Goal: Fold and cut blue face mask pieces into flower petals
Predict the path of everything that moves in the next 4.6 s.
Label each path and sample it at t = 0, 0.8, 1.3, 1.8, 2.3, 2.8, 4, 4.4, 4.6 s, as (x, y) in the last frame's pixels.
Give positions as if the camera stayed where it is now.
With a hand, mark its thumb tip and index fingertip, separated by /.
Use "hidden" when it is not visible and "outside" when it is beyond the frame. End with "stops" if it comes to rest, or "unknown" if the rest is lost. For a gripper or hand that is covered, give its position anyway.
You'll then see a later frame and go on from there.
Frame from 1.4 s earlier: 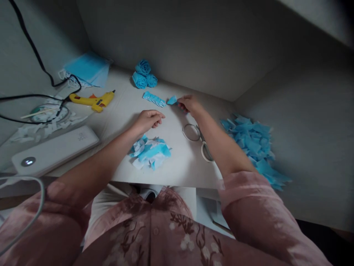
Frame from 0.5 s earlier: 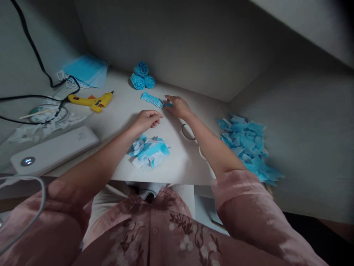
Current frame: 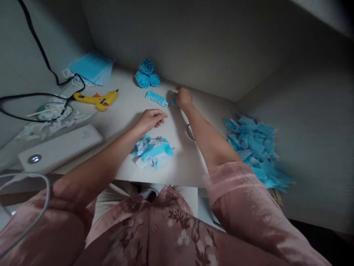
blue square mask piece: hidden hidden (162, 136) (168, 134) (181, 119) (179, 120) (172, 111) (170, 112) (174, 122)
left hand: (162, 117)/(167, 118) (163, 114)/(167, 116) (173, 107)/(176, 111) (163, 164)/(165, 158) (165, 163)/(172, 153) (178, 121)/(176, 119) (170, 109)/(163, 113) (164, 105)/(160, 103) (173, 116)/(169, 117)
right hand: (175, 93)/(176, 90) (164, 148)/(160, 139) (164, 130)/(167, 134) (173, 126)/(173, 131) (192, 110)/(183, 116) (186, 112)/(181, 114) (177, 120)/(175, 123) (175, 122)/(175, 127) (178, 120)/(177, 124)

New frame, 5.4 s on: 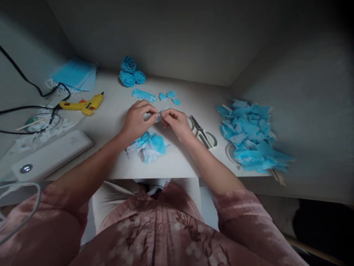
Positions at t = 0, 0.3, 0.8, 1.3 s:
left hand: (156, 114)/(157, 117) (156, 113)/(154, 115) (154, 113)/(152, 114) (147, 107)/(147, 109)

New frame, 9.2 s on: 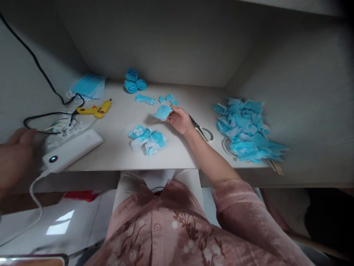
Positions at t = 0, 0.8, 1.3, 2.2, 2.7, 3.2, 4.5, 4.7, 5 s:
right hand: (171, 106)/(173, 111) (173, 104)/(175, 108) (170, 111)/(173, 116) (166, 103)/(167, 110) (167, 103)/(169, 112) (169, 102)/(169, 109) (168, 104)/(168, 110) (166, 104)/(166, 111) (164, 105)/(163, 113)

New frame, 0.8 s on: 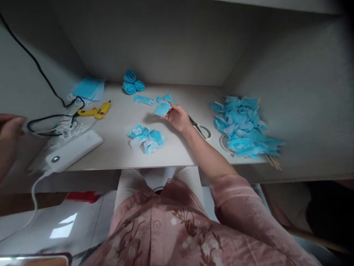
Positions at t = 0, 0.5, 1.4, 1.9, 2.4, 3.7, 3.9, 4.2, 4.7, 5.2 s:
blue square mask piece: (162, 109) (161, 118) (162, 113) (164, 115) (164, 114) (163, 110) (161, 110) (160, 111) (159, 112) (163, 116)
right hand: (170, 103)/(172, 107) (167, 109)/(170, 115) (163, 103)/(165, 109) (164, 102)/(167, 111) (166, 101)/(166, 109) (165, 103)/(166, 109) (164, 103)/(164, 110) (162, 105)/(161, 112) (172, 96)/(163, 100) (161, 103)/(165, 112)

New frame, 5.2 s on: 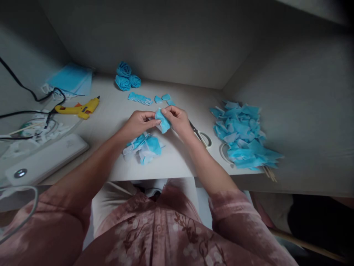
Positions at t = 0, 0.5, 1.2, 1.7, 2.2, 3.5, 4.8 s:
blue square mask piece: (162, 121) (161, 119) (159, 118) (159, 117) (158, 123) (158, 120) (151, 109)
left hand: (163, 122)/(160, 124) (158, 115)/(153, 119) (152, 112)/(151, 115) (151, 107)/(152, 113) (157, 117)/(156, 100) (160, 120)/(159, 101) (148, 110)/(148, 98)
right hand: (162, 108)/(164, 117) (166, 104)/(166, 114) (165, 105)/(165, 112) (166, 105)/(166, 112) (161, 111)/(161, 115) (159, 111)/(162, 116) (172, 103)/(168, 98)

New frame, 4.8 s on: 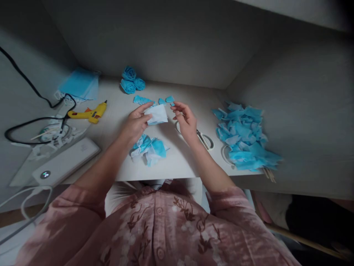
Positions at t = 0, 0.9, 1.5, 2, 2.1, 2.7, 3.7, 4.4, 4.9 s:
blue square mask piece: (157, 115) (156, 114) (157, 117) (158, 118) (158, 123) (160, 124) (158, 128) stops
white-handled scissors: (202, 138) (202, 138) (202, 138) (202, 138) (202, 138) (202, 138) (224, 128) (187, 132) (177, 132)
thin white tape roll: (181, 127) (181, 127) (181, 127) (181, 127) (181, 127) (181, 127) (192, 116) (159, 103) (160, 105)
left hand: (154, 115)/(153, 103) (156, 116)/(156, 104) (163, 123)/(160, 106) (156, 123)/(155, 103) (150, 119)/(150, 102) (156, 124)/(160, 114) (179, 121)/(180, 122) (151, 100)/(157, 108) (154, 104)/(161, 113)
right hand: (176, 110)/(173, 103) (164, 120)/(164, 121) (164, 119)/(165, 116) (164, 120)/(162, 114) (164, 123)/(162, 116) (190, 109)/(186, 99) (223, 137)/(214, 124) (197, 141)/(173, 125) (191, 129)/(162, 135)

